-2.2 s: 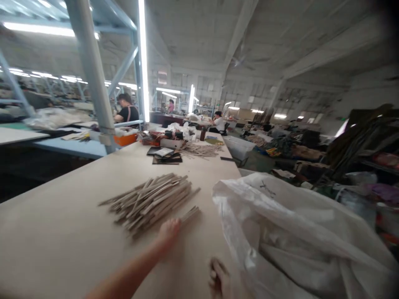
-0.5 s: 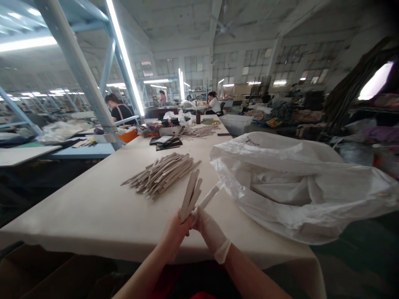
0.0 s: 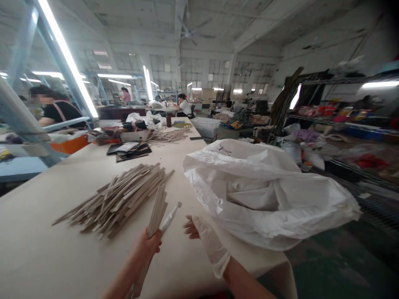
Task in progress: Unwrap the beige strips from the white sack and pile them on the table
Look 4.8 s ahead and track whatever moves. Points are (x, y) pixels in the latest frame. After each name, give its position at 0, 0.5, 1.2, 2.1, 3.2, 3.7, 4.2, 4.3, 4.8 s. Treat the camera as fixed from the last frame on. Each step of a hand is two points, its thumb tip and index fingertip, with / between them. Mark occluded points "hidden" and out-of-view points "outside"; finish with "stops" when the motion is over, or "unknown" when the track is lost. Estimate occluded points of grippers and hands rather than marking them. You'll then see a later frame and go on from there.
bunch of beige strips: (154, 223) (170, 209) (186, 203) (155, 221) (150, 231) (151, 215) (183, 203) (191, 202) (193, 195)
beige strip with white wrapper: hidden hidden hidden (171, 230) (174, 233) (164, 214) (164, 210) stops
left hand: (163, 230)/(158, 234) (175, 224)/(170, 230) (192, 222)/(188, 219) (154, 237)/(151, 244) (160, 248)/(155, 252) (162, 216)/(158, 222) (191, 216)/(186, 219) (202, 212)/(199, 214) (196, 209)/(192, 209)
right hand: (193, 217)/(186, 220) (232, 185)/(237, 187) (195, 213)/(197, 222) (181, 209)/(179, 216) (179, 216)/(166, 225) (231, 185)/(229, 180) (224, 191)/(224, 196) (217, 196)/(218, 202) (194, 231)/(196, 236)

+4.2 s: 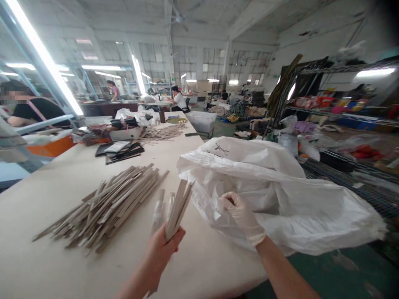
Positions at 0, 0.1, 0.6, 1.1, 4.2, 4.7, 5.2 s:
bunch of beige strips: (176, 214) (185, 214) (187, 204) (149, 255) hidden (207, 233) (208, 235)
white paper wrappers: hidden hidden hidden hidden hidden (226, 212) (223, 220)
left hand: (185, 232)/(181, 232) (198, 227)/(195, 227) (191, 220)/(187, 221) (157, 272)/(156, 282) unknown
right hand: (222, 198)/(222, 202) (215, 206)/(216, 212) (189, 249)/(192, 253) (187, 217)/(186, 225) unknown

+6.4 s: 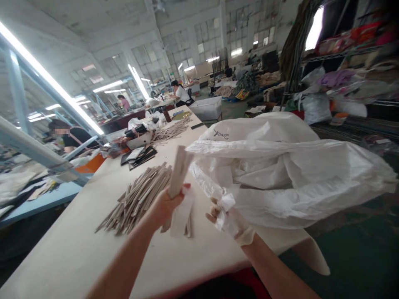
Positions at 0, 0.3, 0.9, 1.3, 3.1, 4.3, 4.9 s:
bunch of beige strips: (176, 184) (200, 197) (206, 217) (183, 196) hidden (177, 229) (163, 240)
white paper wrappers: (224, 209) (218, 212) (216, 259) (214, 230) (206, 232) (216, 225) (205, 255)
left hand: (183, 195)/(182, 192) (191, 210)/(200, 210) (189, 227)/(200, 225) (189, 213)/(191, 212) unknown
right hand: (218, 203)/(216, 200) (210, 207)/(210, 208) (197, 229)/(206, 234) (201, 211)/(205, 219) (205, 209)/(202, 205) (206, 198)/(211, 204) (189, 222)/(188, 225)

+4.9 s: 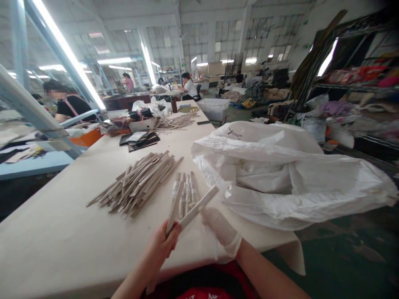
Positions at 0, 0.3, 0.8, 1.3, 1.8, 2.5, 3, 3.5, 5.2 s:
bunch of beige strips: (172, 218) (176, 219) (195, 200) (203, 195) (197, 223) (199, 208) (193, 187) (193, 188) hidden
beige strip with white wrapper: (197, 208) (192, 201) (191, 188) (191, 188) (191, 188) (191, 188) hidden hidden hidden
white paper wrappers: (211, 237) (204, 240) (210, 208) (217, 244) (226, 234) (216, 256) (217, 221) (207, 215) (208, 209)
left hand: (183, 224)/(179, 231) (186, 212)/(185, 221) (201, 199)/(201, 204) (207, 205)/(204, 208) (192, 237)/(196, 247) (183, 229)/(182, 234) (187, 200)/(187, 207) (205, 209)/(201, 215) (164, 185)/(163, 185)
right hand: (199, 205)/(194, 209) (194, 209)/(187, 216) (210, 199)/(206, 199) (204, 212)/(201, 218) (220, 197)/(217, 207) (196, 217)/(190, 224) (211, 200)/(208, 194) (218, 203)/(212, 202) (215, 203)/(217, 217)

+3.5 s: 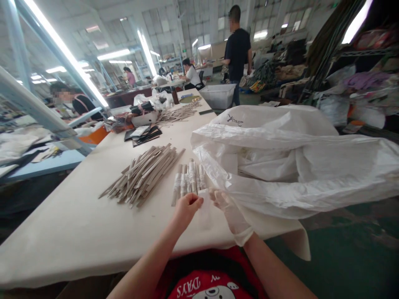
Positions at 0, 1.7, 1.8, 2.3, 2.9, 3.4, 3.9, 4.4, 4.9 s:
beige strip: hidden (172, 170) (172, 167) (181, 199) (185, 210) (184, 209) (193, 202) (187, 176) (182, 181)
white paper wrappers: (206, 206) (208, 200) (208, 201) (204, 195) (202, 200) hidden hidden hidden hidden
left hand: (203, 200)/(200, 205) (167, 178)/(167, 177) (163, 176)/(165, 176) (167, 215)/(171, 223) (174, 227)/(177, 236) (177, 224)/(175, 234) (183, 215)/(184, 227) (184, 174)/(186, 180) (196, 207)/(199, 212)
right hand: (215, 194)/(211, 193) (214, 194)/(217, 208) (214, 194)/(218, 208) (208, 185)/(208, 191) (198, 195)/(202, 205) (182, 221)/(178, 223) unknown

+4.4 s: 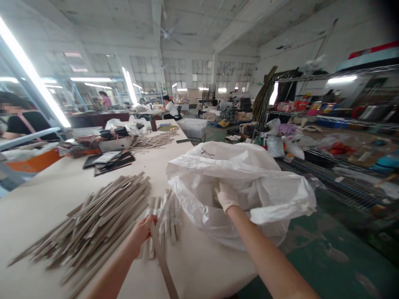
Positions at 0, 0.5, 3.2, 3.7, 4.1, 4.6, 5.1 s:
beige strip: (161, 214) (154, 223) hidden hidden hidden hidden hidden
large white sack: (237, 191) (237, 191) (249, 187) (239, 188) (244, 186) (248, 188) (244, 191)
left hand: (157, 213)/(159, 219) (169, 259)/(173, 264) (237, 185)/(233, 176) unknown
right hand: (218, 190)/(218, 185) (208, 214)/(208, 216) unknown

